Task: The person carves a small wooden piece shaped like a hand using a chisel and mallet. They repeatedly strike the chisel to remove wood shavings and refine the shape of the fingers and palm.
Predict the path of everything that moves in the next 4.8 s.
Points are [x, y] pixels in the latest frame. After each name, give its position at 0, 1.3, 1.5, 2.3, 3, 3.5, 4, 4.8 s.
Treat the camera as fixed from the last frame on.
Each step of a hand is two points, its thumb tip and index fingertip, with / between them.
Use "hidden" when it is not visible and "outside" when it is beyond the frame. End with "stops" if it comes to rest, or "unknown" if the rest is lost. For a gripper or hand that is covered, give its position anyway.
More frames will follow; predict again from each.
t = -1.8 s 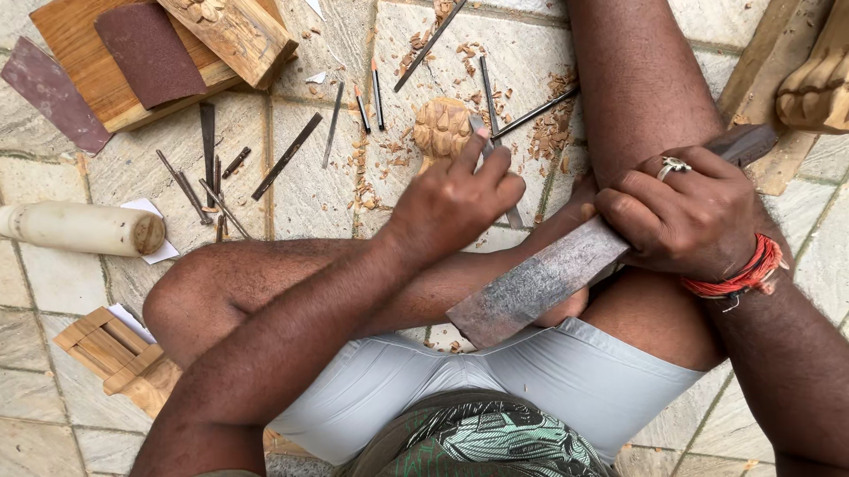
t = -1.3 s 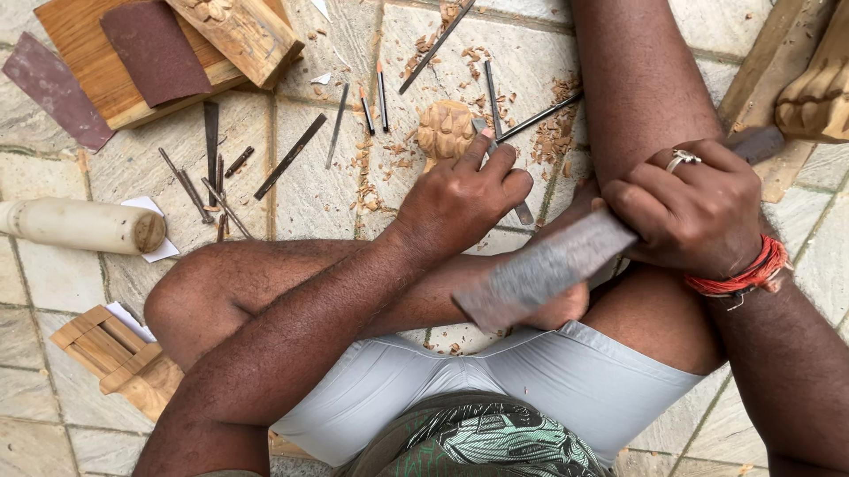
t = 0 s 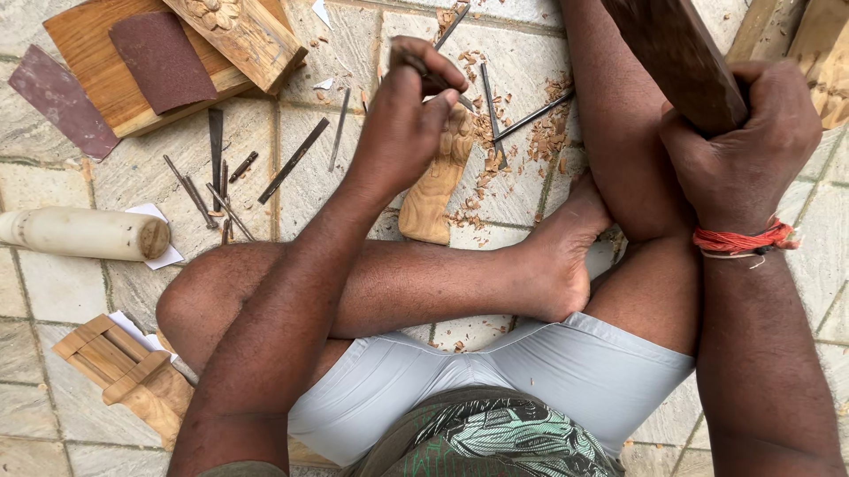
dark wooden mallet stick: [679, 64] [655, 76] [642, 80] [535, 86] [624, 106] [626, 98] [561, 82] [657, 181]
wide flat steel chisel: [435, 80] [472, 63] [476, 60] [466, 66] [458, 70] [469, 62] [480, 53] [503, 176]
left hand: [450, 92]/[444, 74] [469, 92]/[479, 39] [474, 91]/[483, 51] [468, 98]/[475, 86] [467, 84]/[467, 78] [475, 83]/[474, 70] [468, 87]/[474, 80] [505, 170]/[498, 178]
right hand: [702, 119]/[725, 110] [643, 127]/[704, 59] [628, 129]/[696, 55] [547, 148]/[582, 44] [602, 137]/[654, 54] [596, 150]/[669, 60] [567, 148]/[601, 41] [580, 248]/[637, 202]

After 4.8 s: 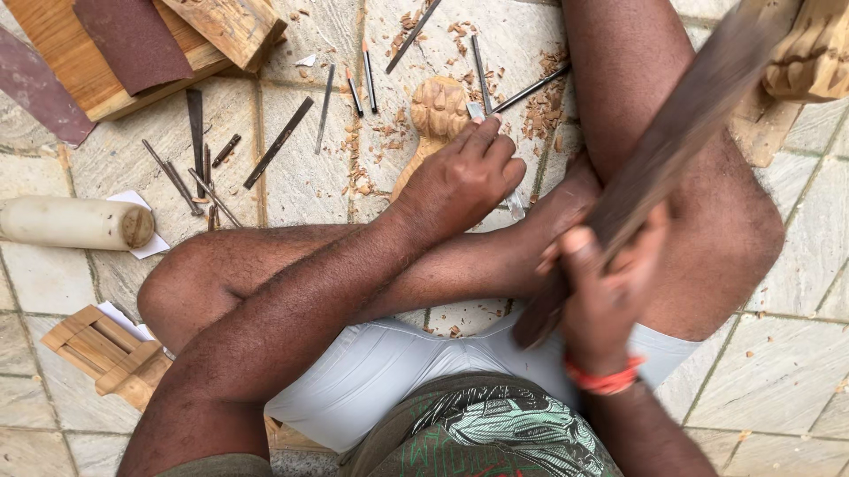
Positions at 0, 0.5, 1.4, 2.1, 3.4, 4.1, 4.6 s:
dark wooden mallet stick: [657, 166] [580, 234] [555, 206] [551, 205] [638, 15] [655, 29] [624, 50]
wide flat steel chisel: [496, 162] [500, 149] [427, 59] [446, 40] [478, 48] [479, 52] [491, 44]
left hand: [498, 155]/[491, 163] [500, 149]/[499, 155] [449, 73]/[449, 57] [455, 55]/[451, 7] [482, 59]/[472, 2] [484, 59]/outside [489, 67]/[490, 32]
right hand: [576, 236]/[635, 187] [509, 288]/[593, 240] [514, 242]/[570, 182] [521, 235]/[548, 187] [613, 53]/[642, 11] [615, 67]/[635, 24] [614, 112]/outside

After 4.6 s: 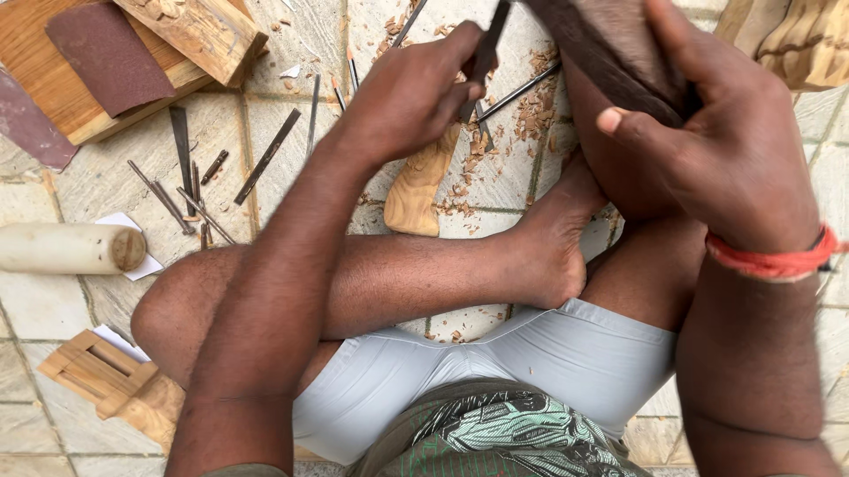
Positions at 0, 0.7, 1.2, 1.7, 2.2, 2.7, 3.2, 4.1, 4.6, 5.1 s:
dark wooden mallet stick: [617, 56] [702, 85] [693, 89] [699, 86] [697, 86] [690, 89] [684, 102] [673, 126] [542, 154] [656, 203]
wide flat steel chisel: [486, 56] [402, 125] [357, 161] stops
narrow steel gouge: [483, 123] [483, 123] [495, 109] [528, 123] [527, 127] [507, 131] [479, 138] [487, 131] [491, 140] [503, 148]
left hand: [485, 78]/[484, 44] [378, 113]/[373, 126] [504, 145]/[497, 154] [496, 157]/[487, 146] [500, 157]/[493, 148] [535, 141]/[519, 138] [479, 144]/[483, 121] [481, 137]/[490, 126] [476, 138]/[486, 122] [467, 144]/[492, 132]
right hand: [611, 117]/outside [709, 55]/[689, 9] [698, 74]/[674, 30] [709, 72]/[683, 32] [706, 75]/[683, 30] [699, 79]/[673, 40] [695, 72]/[676, 34] [660, 83]/[673, 31] [545, 240]/[630, 169] [554, 267]/[680, 254]

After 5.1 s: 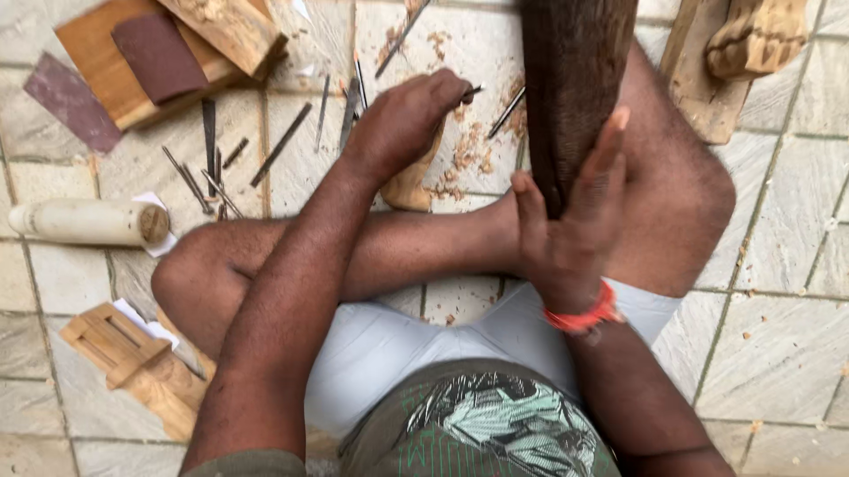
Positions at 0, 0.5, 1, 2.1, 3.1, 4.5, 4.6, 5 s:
dark wooden mallet stick: [574, 86] [564, 125] [549, 139] [495, 73] [548, 82] [597, 108] [613, 95] [684, 91]
narrow steel gouge: [470, 93] [415, 45] [381, 77] [449, 69] [410, 73] [322, 108] [317, 115] [314, 145]
shiny black steel gouge: [507, 113] [507, 113] [507, 113] [507, 113] [507, 113] [507, 113] [507, 113] [533, 102]
left hand: [445, 104]/[466, 92] [431, 61]/[430, 52] [412, 88]/[399, 82] [439, 95]/[438, 76] [432, 85]/[429, 76] [323, 148]/[320, 141] [315, 157]/[311, 155] [527, 132]/[512, 134]
right hand: [509, 173]/[589, 113] [532, 171]/[598, 108] [524, 167]/[572, 110] [494, 159]/[557, 77] [527, 163]/[594, 86] [575, 157]/[626, 84] [582, 151]/[636, 79] [678, 101]/[669, 88]

